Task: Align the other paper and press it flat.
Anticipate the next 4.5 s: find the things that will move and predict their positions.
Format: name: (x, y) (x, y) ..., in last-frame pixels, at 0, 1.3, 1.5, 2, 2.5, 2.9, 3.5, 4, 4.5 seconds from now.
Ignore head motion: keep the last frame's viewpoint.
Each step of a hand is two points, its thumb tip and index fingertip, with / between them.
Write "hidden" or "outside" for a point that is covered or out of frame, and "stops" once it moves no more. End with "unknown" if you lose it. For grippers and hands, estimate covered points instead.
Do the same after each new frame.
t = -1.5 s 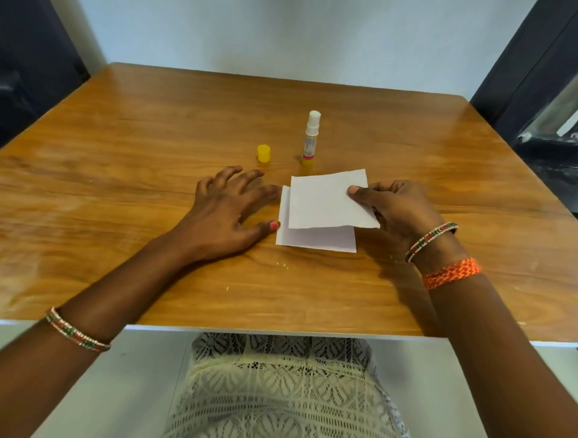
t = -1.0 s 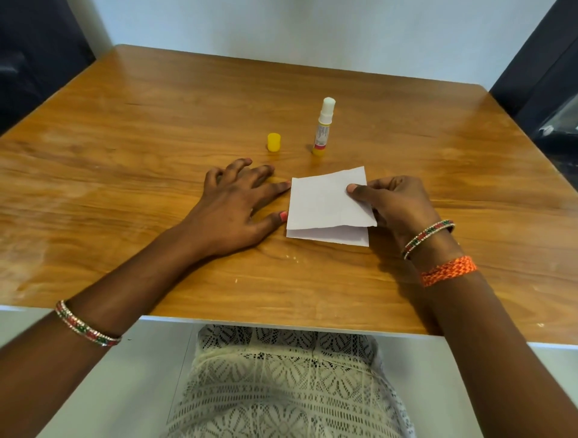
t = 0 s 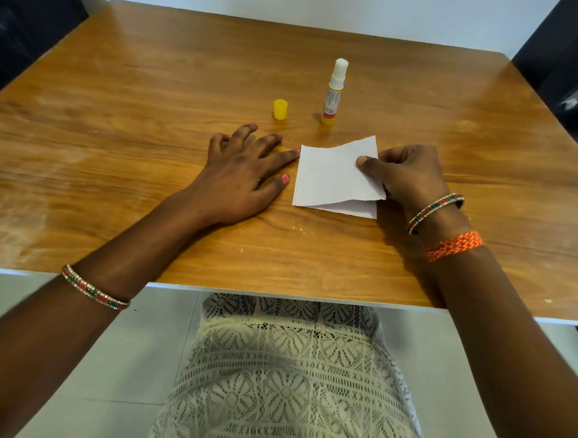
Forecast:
left hand: (287, 173)/(298, 146) (288, 175)/(300, 145) (288, 175)/(300, 146) (297, 174)/(300, 143) (302, 185)/(302, 145) (300, 184)/(301, 145) (301, 186)/(314, 158) (302, 187)/(313, 161) (302, 187)/(310, 149)
right hand: (355, 156)/(361, 166) (355, 154)/(362, 169) (354, 154)/(361, 170) (355, 155)/(361, 169) (351, 157)/(362, 155) (350, 173)/(377, 155) (299, 190)/(353, 122) (344, 210)/(389, 147) (356, 189)/(375, 143)

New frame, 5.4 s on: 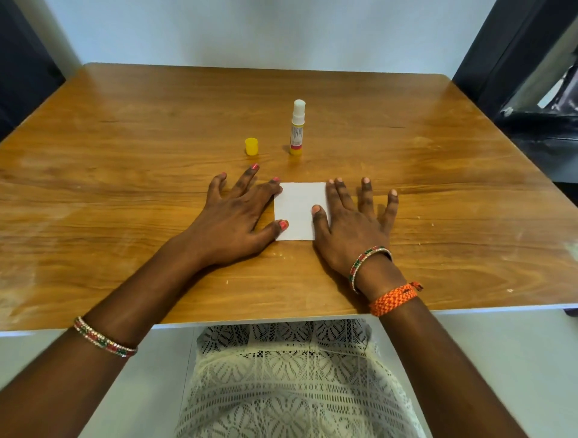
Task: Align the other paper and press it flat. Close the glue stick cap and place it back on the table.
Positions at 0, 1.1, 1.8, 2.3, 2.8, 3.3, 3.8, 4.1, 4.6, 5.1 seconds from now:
white paper square: (308, 210) (331, 210) (419, 219) stops
glue stick: (297, 127) (297, 127) (297, 127) (297, 127) (294, 98) (276, 95) (269, 98) stops
left hand: (287, 219)/(284, 179) (296, 201)/(288, 169) (315, 232)/(316, 189) (293, 131)/(279, 101) (300, 108)/(293, 98) (288, 103)/(282, 95) (281, 94)/(273, 94) (287, 95)/(277, 96) stops
right hand: (317, 203)/(333, 174) (335, 223)/(337, 198) (429, 213)/(426, 191) (309, 133)/(319, 116) (297, 116)/(291, 95) (296, 111)/(296, 115) (279, 131)/(299, 121) (291, 111)/(289, 113) stops

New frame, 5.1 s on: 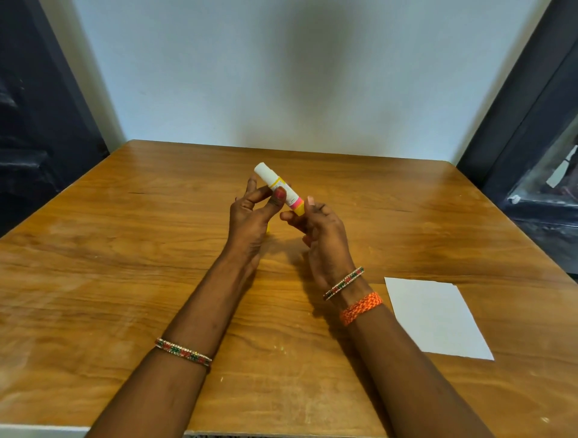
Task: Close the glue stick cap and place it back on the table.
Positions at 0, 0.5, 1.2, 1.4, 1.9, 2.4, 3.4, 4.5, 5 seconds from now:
left hand: (295, 191)/(290, 184) (293, 193)/(288, 185) (291, 193)/(285, 184) (287, 192)/(282, 184) (286, 193)/(283, 181) (275, 191)/(275, 179) (280, 189)/(286, 187) (283, 188)/(294, 179) (279, 190)/(284, 178)
right hand: (305, 200)/(299, 202) (298, 209)/(311, 196) (310, 199)/(299, 201) (310, 201)/(302, 205) (306, 202)/(298, 207) (287, 209)/(298, 207) (293, 206)/(300, 196) (292, 216)/(303, 202) (301, 202)/(310, 204)

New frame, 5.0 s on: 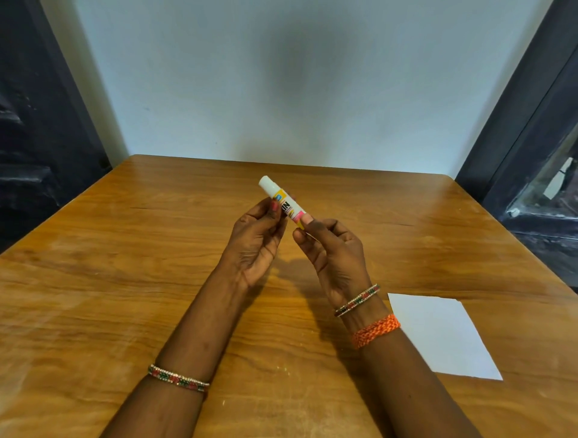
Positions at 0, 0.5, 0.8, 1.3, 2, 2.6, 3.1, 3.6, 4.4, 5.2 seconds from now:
glue stick: (285, 201) (282, 203) (287, 208) (286, 210) (287, 209) (289, 210) (285, 211) (230, 209) (241, 233) (245, 237)
yellow glue stick cap: hidden (267, 238) (267, 238) (267, 238) (267, 238) (267, 238) (267, 238) (267, 238) (281, 228) (271, 230)
left hand: (282, 207)/(287, 194) (282, 205)/(281, 200) (284, 206)/(279, 202) (284, 207)/(280, 203) (283, 206)/(279, 203) (286, 208)/(280, 203) (283, 208)/(280, 204) (236, 209)/(226, 195) (245, 231)/(245, 213) (249, 235)/(252, 215)
right hand: (304, 219)/(313, 221) (303, 215)/(304, 215) (294, 229)/(306, 222) (301, 229)/(307, 225) (295, 232)/(304, 213) (295, 236)/(308, 219) (299, 226)/(319, 212) (275, 249)/(282, 229) (282, 233)/(279, 216) (275, 236)/(276, 220)

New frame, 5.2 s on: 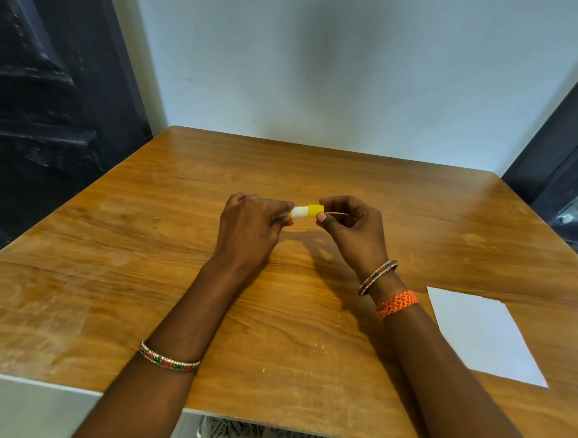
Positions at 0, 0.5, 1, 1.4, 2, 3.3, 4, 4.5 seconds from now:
white paper square: (484, 334) (484, 334) (484, 334) (484, 334) (484, 334) (468, 328) (389, 222) (378, 219)
glue stick: (287, 215) (293, 219) (284, 214) (283, 218) (283, 218) (384, 266) (333, 196) (336, 195)
yellow glue stick cap: (316, 210) (313, 210) (300, 208) (297, 211) (296, 213) (384, 241) (333, 179) (338, 181)
left hand: (292, 213)/(296, 194) (302, 217)/(301, 201) (280, 216)/(291, 197) (277, 224)/(289, 215) (277, 224)/(288, 197) (390, 261)/(389, 245) (337, 189)/(334, 175) (341, 201)/(332, 181)
right hand: (318, 216)/(320, 201) (320, 210)/(321, 202) (317, 244)/(305, 208) (297, 254)/(300, 213) (297, 250)/(299, 213) (460, 333)/(516, 327) (405, 218)/(408, 219) (392, 216)/(417, 201)

